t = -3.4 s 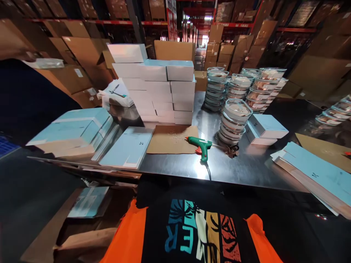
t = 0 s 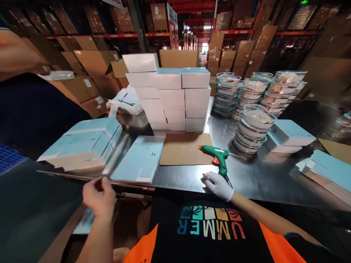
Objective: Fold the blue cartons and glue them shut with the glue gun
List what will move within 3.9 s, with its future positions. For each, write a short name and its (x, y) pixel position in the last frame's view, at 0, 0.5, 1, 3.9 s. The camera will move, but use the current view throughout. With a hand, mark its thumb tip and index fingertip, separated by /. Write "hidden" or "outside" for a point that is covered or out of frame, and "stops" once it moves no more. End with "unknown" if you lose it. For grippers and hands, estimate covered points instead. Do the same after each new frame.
light blue carton: (140, 158) (144, 157) hidden (200, 161)

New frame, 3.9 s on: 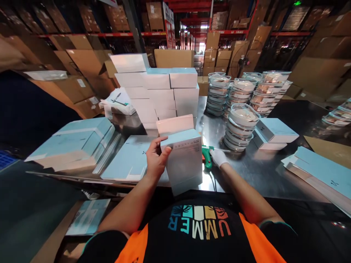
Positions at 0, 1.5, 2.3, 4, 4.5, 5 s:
light blue carton: (183, 157) (184, 134) (245, 109) (186, 157) stops
round lidded glass container: (244, 117) (253, 113) (270, 114) hidden hidden hidden
left hand: (171, 146)/(166, 138) (172, 153)/(160, 136) (235, 132)/(235, 128) (179, 162)/(176, 155) (183, 152)/(179, 148) (181, 154)/(176, 148)
right hand: (206, 144)/(208, 151) (258, 114)/(257, 115) (275, 115)/(272, 115) unknown

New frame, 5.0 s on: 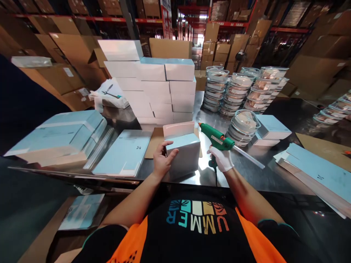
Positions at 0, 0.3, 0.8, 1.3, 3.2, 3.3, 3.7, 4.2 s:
light blue carton: (182, 152) (182, 152) (184, 155) (185, 155) (149, 53) stops
light blue carton: (125, 153) (125, 153) (125, 153) (125, 153) hidden hidden (178, 151) (190, 144)
left hand: (177, 149)/(172, 143) (172, 145)/(169, 140) (176, 152)/(170, 145) (176, 161)/(171, 140) unknown

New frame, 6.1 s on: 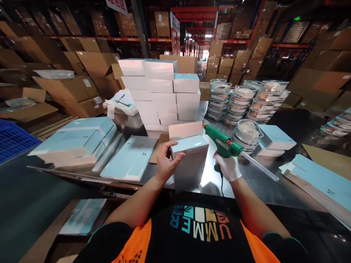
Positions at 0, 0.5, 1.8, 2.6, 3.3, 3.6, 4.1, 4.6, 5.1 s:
green glue gun: (222, 142) (212, 158) stops
light blue carton: (189, 156) (192, 160) (183, 131) (190, 161) (189, 155) (187, 159) (187, 164) stops
round lidded glass container: (248, 131) (248, 131) (259, 123) (191, 144) (191, 150) (196, 156) (195, 160) (193, 163) hidden
left hand: (184, 153)/(177, 144) (181, 151)/(179, 144) (176, 152)/(164, 137) (186, 176)/(179, 160) (177, 172)/(170, 151) (177, 173)/(174, 151) (180, 177)/(174, 154) (176, 178)/(172, 156) (179, 178)/(179, 153)
right hand: (212, 153)/(215, 156) (212, 144)/(209, 144) (260, 126)/(262, 129) (212, 161)/(212, 144) (203, 159)/(201, 143) (210, 159)/(202, 150) (206, 166)/(194, 163) (204, 167)/(200, 172) (204, 177)/(209, 182)

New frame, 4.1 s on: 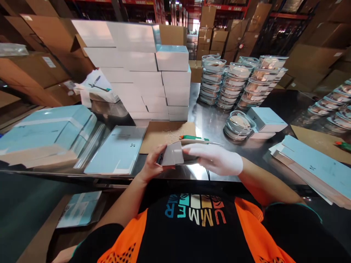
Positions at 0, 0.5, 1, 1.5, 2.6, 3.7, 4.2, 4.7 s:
green glue gun: (193, 139) (193, 139) (193, 139) (193, 139) (193, 139) hidden (205, 136) (199, 149)
light blue carton: (180, 154) (179, 157) (181, 156) (187, 162) (174, 152) (175, 143) (175, 142) (175, 149)
left hand: (174, 167)/(166, 144) (169, 168)/(163, 147) (172, 168)/(170, 143) (177, 164)/(189, 152) (167, 166)/(161, 152) (168, 149)/(164, 142) (174, 151)/(169, 142) (163, 146)/(161, 139)
right hand: (200, 157)/(186, 154) (198, 156)/(194, 162) (199, 165)/(204, 169) unknown

